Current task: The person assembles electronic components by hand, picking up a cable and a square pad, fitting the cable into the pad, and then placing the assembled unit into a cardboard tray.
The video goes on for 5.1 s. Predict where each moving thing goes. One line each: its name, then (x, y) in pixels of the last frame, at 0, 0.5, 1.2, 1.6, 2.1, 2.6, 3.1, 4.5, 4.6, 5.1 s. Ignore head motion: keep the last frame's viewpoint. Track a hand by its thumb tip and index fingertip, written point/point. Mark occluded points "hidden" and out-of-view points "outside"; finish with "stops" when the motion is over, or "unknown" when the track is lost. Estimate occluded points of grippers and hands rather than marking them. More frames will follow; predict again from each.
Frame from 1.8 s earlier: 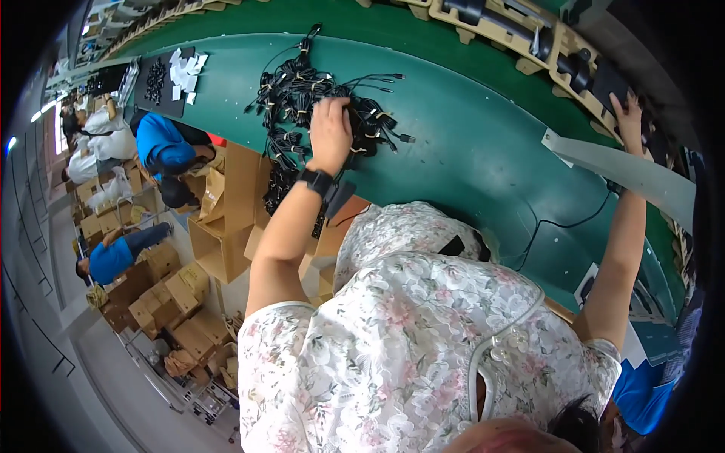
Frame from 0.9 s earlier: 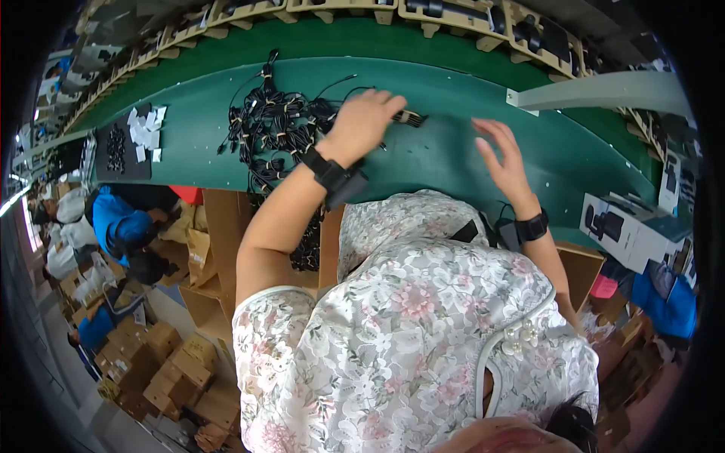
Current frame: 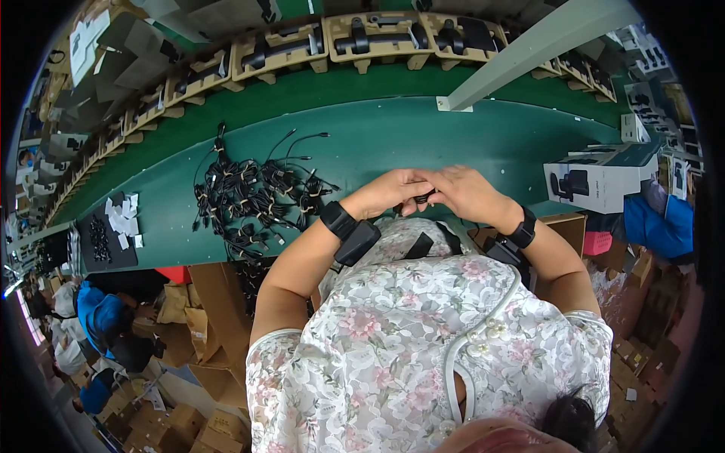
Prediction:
coiled black cable: (423, 198) (455, 113) (478, 36) (475, 37) hidden hidden hidden hidden hidden hidden
coiled black cable: hidden hidden hidden hidden (305, 210) (302, 206) (270, 202) (313, 168) (316, 156) (393, 145)
stack of black square pads: hidden hidden hidden hidden hidden hidden (506, 259) (518, 259) (536, 260) (426, 158)
coiled black cable: hidden hidden hidden hidden hidden hidden hidden (302, 185) (310, 181) (336, 161)
left hand: (432, 186)/(434, 193) (391, 192)/(390, 183) (339, 221)/(337, 213) (309, 221)/(299, 211) (315, 228)/(296, 209) (311, 214)/(303, 203) (272, 206)/(267, 197) (315, 178)/(310, 168) (323, 160)/(319, 151) (405, 145)/(402, 142)
right hand: (433, 199)/(425, 182) (533, 70)/(534, 72) (473, 37)/(484, 33) (465, 23)/(473, 27) (474, 39)/(482, 37) (532, 72)/(525, 68) (556, 303)/(552, 301) (512, 267)/(528, 258) (529, 265)/(548, 262) (432, 159)/(432, 141)

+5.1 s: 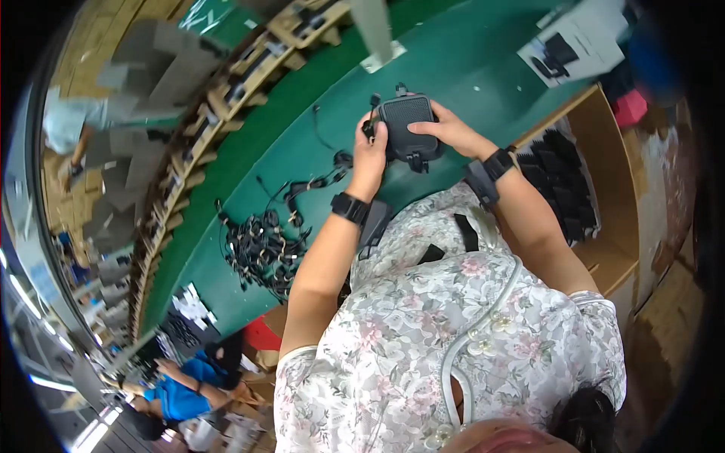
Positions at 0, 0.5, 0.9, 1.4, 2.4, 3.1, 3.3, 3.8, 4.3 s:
coiled black cable: (369, 128) (356, 135) (377, 136) (339, 184) (330, 186) (393, 169) (401, 166) (383, 140) (435, 175)
stack of black square pads: (408, 127) (402, 158) stops
black square pad: hidden (410, 108) (454, 101) (428, 36) outside outside outside hidden hidden
coiled black cable: (321, 181) (308, 205) stops
coiled black cable: (343, 161) (339, 190) (336, 217) stops
left hand: (380, 123)/(377, 119) (371, 130)/(363, 120) (394, 136)/(389, 130) (352, 181)/(350, 176) (342, 191)/(333, 187) (399, 174)/(380, 161) (424, 165)/(403, 138) (401, 145)/(425, 137) (430, 192)/(439, 187)
right hand: (414, 127)/(406, 102) (415, 105)/(410, 99) (474, 88)/(477, 89) outside outside (442, 74)/(426, 55) (427, 153)/(403, 127) (417, 138)/(409, 114) (452, 187)/(433, 162)

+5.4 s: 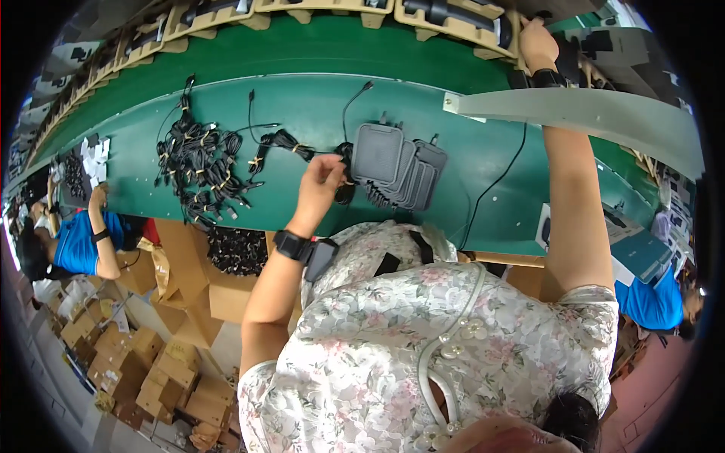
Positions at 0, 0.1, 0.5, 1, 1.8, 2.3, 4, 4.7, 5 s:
black square pad: (377, 153) (377, 153) (381, 154) (370, 146) (508, 23) (519, 39) (521, 39) hidden hidden
coiled black cable: (288, 143) (288, 143) (288, 143) (288, 143) (288, 143) (287, 150) (428, 181) hidden hidden
left hand: (340, 168)/(340, 160) (356, 161)/(346, 149) (372, 172)/(353, 152) (355, 155)/(344, 141) (406, 37)/(402, 11) (295, 173)/(289, 154) (419, 180)/(421, 173) (345, 169)/(344, 164) (336, 170)/(334, 165)
right hand: (519, 19)/(532, 23) (530, 28)/(540, 31) (533, 42)/(543, 42) (530, 43)/(537, 38) (533, 23)/(527, 23) (527, 49)/(533, 46) (437, 191)/(436, 170) (519, 29)/(519, 25) (511, 27)/(515, 27)

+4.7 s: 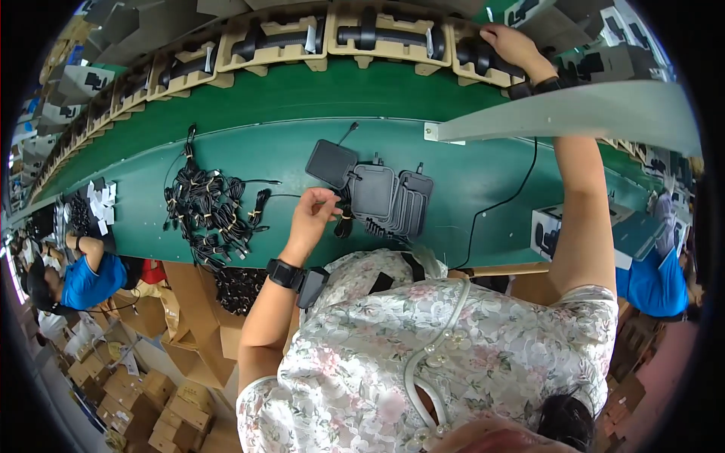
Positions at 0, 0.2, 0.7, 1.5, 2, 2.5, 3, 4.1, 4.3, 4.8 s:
black square pad: (332, 162) (332, 162) (332, 162) (338, 165) (348, 172) (389, 227) (500, 59) (447, 42) stops
black square pad: (373, 190) (373, 190) (373, 190) (373, 190) (373, 190) (373, 190) (373, 190) (373, 190) (373, 190) (319, 181)
left hand: (334, 200)/(332, 195) (326, 202)/(324, 197) (320, 189)/(318, 181) (330, 186)/(343, 153) (342, 155)/(337, 135) (375, 205)/(377, 188) (332, 184)/(331, 170) (318, 196)/(317, 193) (308, 181)/(306, 169) (314, 156)/(316, 141)
right hand: (483, 34)/(483, 29) (477, 31)/(482, 30) (476, 33)/(483, 34) (486, 52)/(495, 48) (476, 174)/(471, 166) (402, 215)/(393, 189) (512, 76)/(509, 78) (483, 166)/(478, 168) (448, 172)/(444, 173) (381, 158)/(385, 146)

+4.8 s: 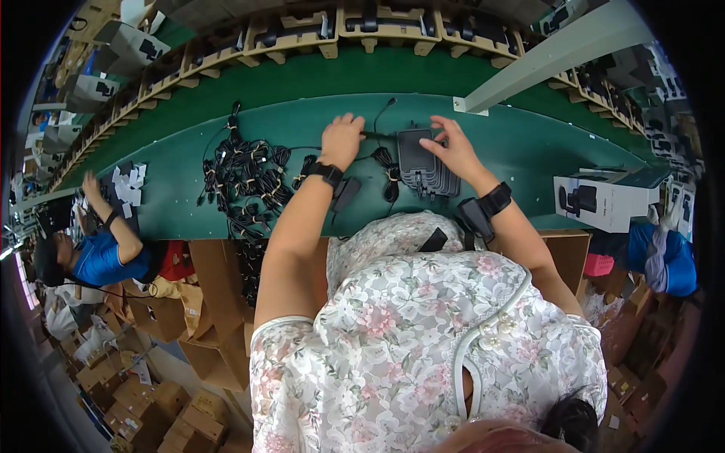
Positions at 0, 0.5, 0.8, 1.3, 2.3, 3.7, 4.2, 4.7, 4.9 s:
black square pad: (379, 136) (433, 22) (427, 10) (447, 12) stops
coiled black cable: (384, 159) (384, 159) (384, 159) (397, 159) (400, 104) hidden (518, 144) (503, 154) (537, 130)
left hand: (359, 137)/(362, 123) (388, 135)/(377, 125) (377, 172)/(365, 163) (399, 169)/(388, 169) (379, 133)/(386, 123) (405, 158)/(401, 124) (484, 145)/(483, 141) (474, 180)/(481, 175) (408, 119)/(408, 103)
right hand: (428, 137)/(431, 126) (440, 37)/(451, 51) (438, 8)/(446, 13) (421, 48)/(426, 42) (402, 115)/(392, 110) (584, 86)/(575, 79) (521, 141)/(506, 135) (493, 159)/(493, 154) (530, 134)/(529, 138)

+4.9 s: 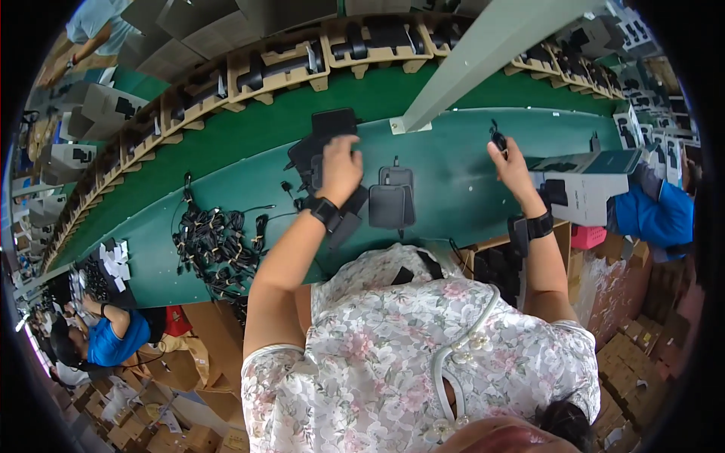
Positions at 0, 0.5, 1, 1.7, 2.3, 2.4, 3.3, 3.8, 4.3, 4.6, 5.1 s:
stack of black square pads: (331, 176) (337, 186) (347, 195) (340, 204) stops
coiled black cable: (497, 139) (498, 27) hidden hidden hidden hidden hidden hidden hidden hidden hidden
black square pad: (334, 122) (359, 130) (370, 148) (369, 161) (369, 171) (360, 176) (379, 48) (374, 45) (381, 40) stops
coiled black cable: (306, 221) (306, 221) (306, 221) (306, 221) (306, 221) (306, 221) (306, 221) (306, 221) (306, 221) (297, 234) (363, 198)
left hand: (365, 154)/(362, 138) (360, 161)/(351, 135) (361, 191)/(361, 165) unknown
right hand: (492, 143)/(493, 146) (497, 29)/(498, 31) (501, 41)/(498, 35) (491, 36)/(499, 35) (495, 46)/(494, 41) (495, 50)/(495, 44) (396, 44)/(401, 49) (385, 42)/(398, 37) (503, 45)/(498, 55) (502, 124)/(498, 130) (374, 213)/(363, 194)

